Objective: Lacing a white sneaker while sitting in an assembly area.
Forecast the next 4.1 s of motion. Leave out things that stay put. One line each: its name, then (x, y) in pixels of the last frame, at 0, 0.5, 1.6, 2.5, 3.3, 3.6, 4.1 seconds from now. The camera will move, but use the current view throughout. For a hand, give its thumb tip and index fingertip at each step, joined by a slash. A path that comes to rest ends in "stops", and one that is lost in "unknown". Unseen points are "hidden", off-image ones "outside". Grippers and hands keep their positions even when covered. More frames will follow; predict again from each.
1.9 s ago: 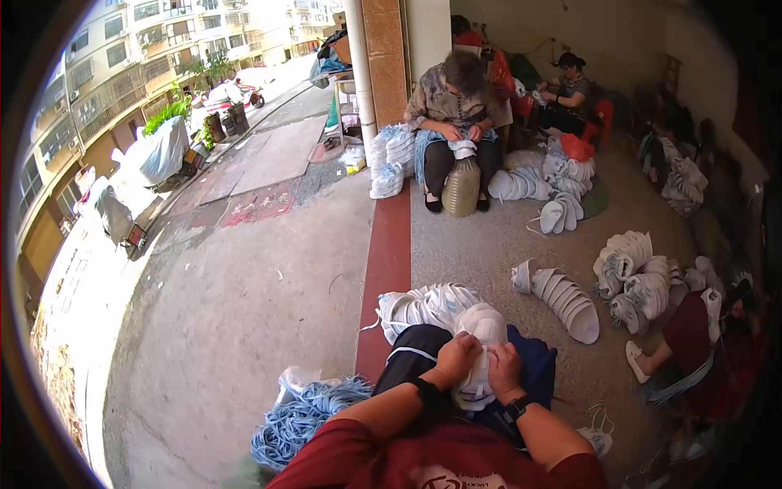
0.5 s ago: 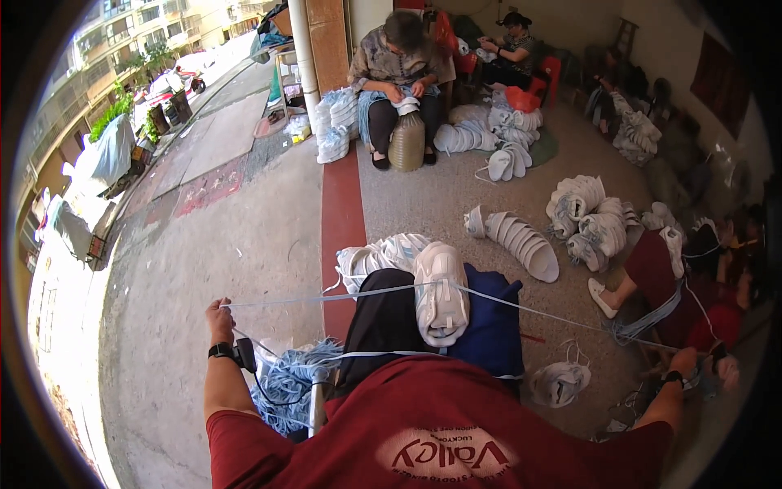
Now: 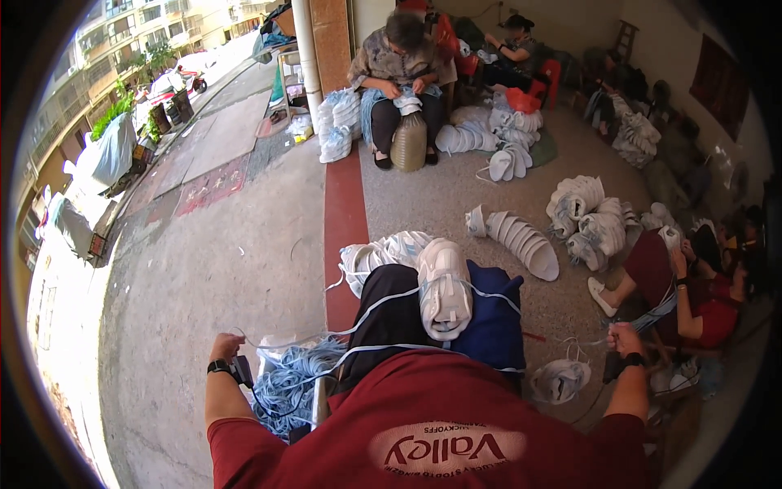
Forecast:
left hand: (243, 338)/(241, 343) (425, 297)/(423, 303) (424, 281)/(427, 275) (446, 283)/(444, 281) (328, 272)/(335, 272) (366, 266)/(370, 275) (419, 255)/(417, 257)
right hand: (610, 325)/(616, 328) (481, 272)/(482, 273) (455, 269)/(456, 271) (455, 276)/(455, 278) (455, 283)/(455, 279) (443, 286)/(442, 281) (443, 285)/(441, 282)

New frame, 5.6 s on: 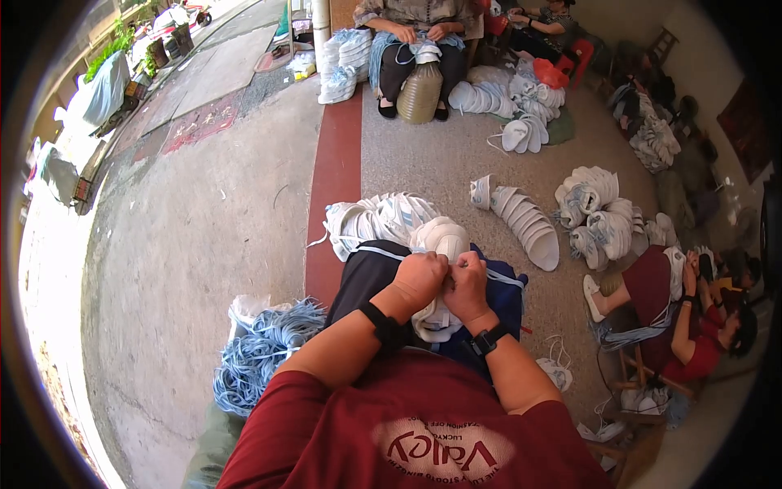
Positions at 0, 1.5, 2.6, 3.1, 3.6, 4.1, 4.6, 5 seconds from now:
light blue shoelace: (445, 263) (431, 260) (433, 263) (442, 271) (462, 270) (468, 267) (457, 283) (435, 268)
left hand: (438, 269)/(434, 268) (424, 265)/(425, 262) (424, 265)/(423, 263) (421, 272)/(417, 268) (445, 283)/(448, 273) (457, 274)/(449, 271) (422, 277)/(419, 290) (257, 236)/(272, 260)
right hand: (447, 276)/(444, 271) (435, 269)/(436, 268) (435, 272)/(435, 270) (476, 305)/(475, 307) (507, 298)/(502, 300) (499, 293)/(495, 296) (520, 287)/(514, 288) (529, 287)/(524, 290)

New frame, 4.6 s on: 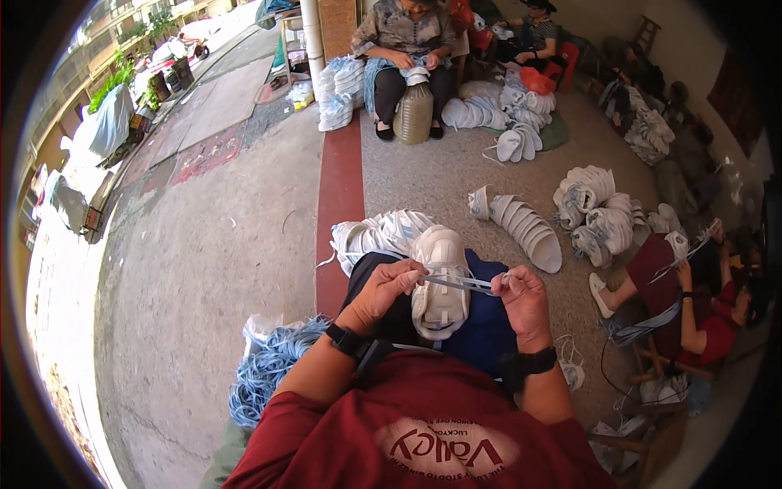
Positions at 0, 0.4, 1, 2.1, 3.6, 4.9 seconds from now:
light blue shoelace: (452, 281) (429, 267) (436, 281) (463, 267) (462, 286) (486, 254)
left hand: (419, 277)/(417, 291) (268, 249)/(283, 270) (330, 342)/(335, 332) (466, 313)/(468, 312) (460, 256)/(466, 237) (456, 257)/(457, 271)
right hand: (512, 279)/(507, 281) (521, 280)/(517, 283) (526, 258)/(521, 259) (543, 230)/(535, 227) (474, 276)/(473, 293) (549, 190)/(535, 205)

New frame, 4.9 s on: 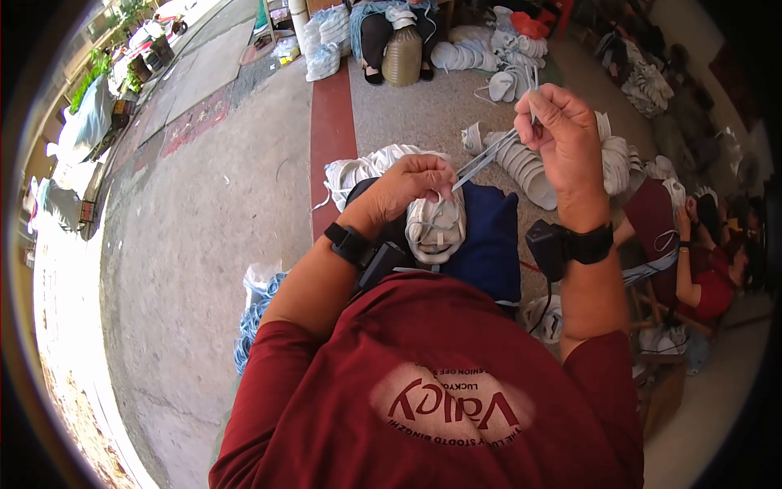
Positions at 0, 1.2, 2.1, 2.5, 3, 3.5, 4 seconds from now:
white sneaker: (435, 218) (435, 218) (431, 206) (430, 199) (431, 205) (431, 194) (434, 204)
light blue shoelace: (477, 165) (479, 172) (428, 216) (422, 221) (415, 229) (425, 214) (423, 214)
left hand: (448, 175)/(450, 190) (375, 144)/(364, 141) (468, 251)/(445, 251) (465, 263)/(439, 258) (463, 262)/(449, 256) (464, 253)/(439, 254) (475, 258)/(440, 279)
right hand: (535, 93)/(522, 108) (552, 124)/(541, 142) (429, 89)/(416, 86) (433, 193)/(433, 189) (414, 184)/(413, 182) (438, 160)/(433, 164) (448, 177)/(444, 178)

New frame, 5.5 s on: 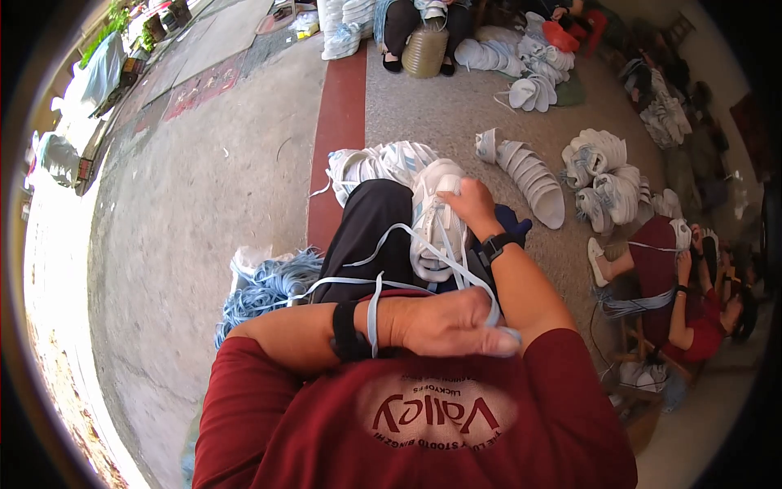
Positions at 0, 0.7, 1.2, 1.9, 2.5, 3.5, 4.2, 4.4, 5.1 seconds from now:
light blue shoelace: (437, 251) (444, 249) (420, 250) (434, 215) (389, 188) (378, 204) (383, 210) (384, 208) (424, 202)
left hand: (506, 327)/(461, 334) (495, 363)/(467, 345) (434, 305)/(437, 284) (439, 207)/(435, 202) (293, 128)/(285, 125) (147, 270)/(146, 274) (220, 253)/(223, 255) (308, 262)/(306, 265) (414, 199)/(413, 202)
right hand: (440, 195)/(459, 193) (444, 209)/(449, 204) (442, 205)/(445, 205) (446, 196)/(448, 193) (445, 197)/(446, 195) (446, 189)/(450, 189) (444, 189)/(448, 190) (441, 193)/(448, 193) (441, 211)/(442, 207)

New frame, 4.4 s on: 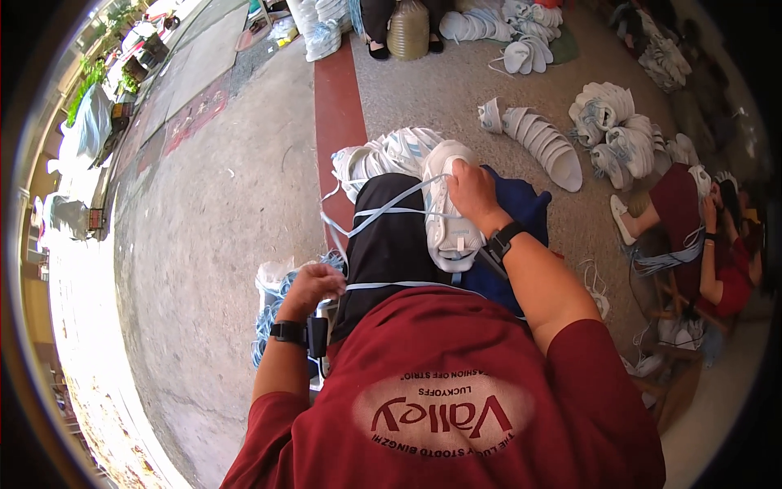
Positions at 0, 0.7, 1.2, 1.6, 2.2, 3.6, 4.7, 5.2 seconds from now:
white sneaker: (452, 205) (450, 204) (452, 207) (444, 201) (455, 199) (461, 224) stops
light blue shoelace: (393, 203) (431, 191) (442, 187) (435, 182) (388, 203) (522, 213) hidden hidden
left hand: (327, 272)/(326, 275) (420, 191)/(420, 194) (441, 185)/(435, 181) (433, 184)/(428, 180) (450, 192)/(444, 193) (434, 197)/(433, 192) unknown
right hand: (448, 177)/(455, 176) (451, 198)/(451, 193) (451, 205)/(450, 191) (447, 194)/(446, 185) (454, 187)/(456, 184) unknown

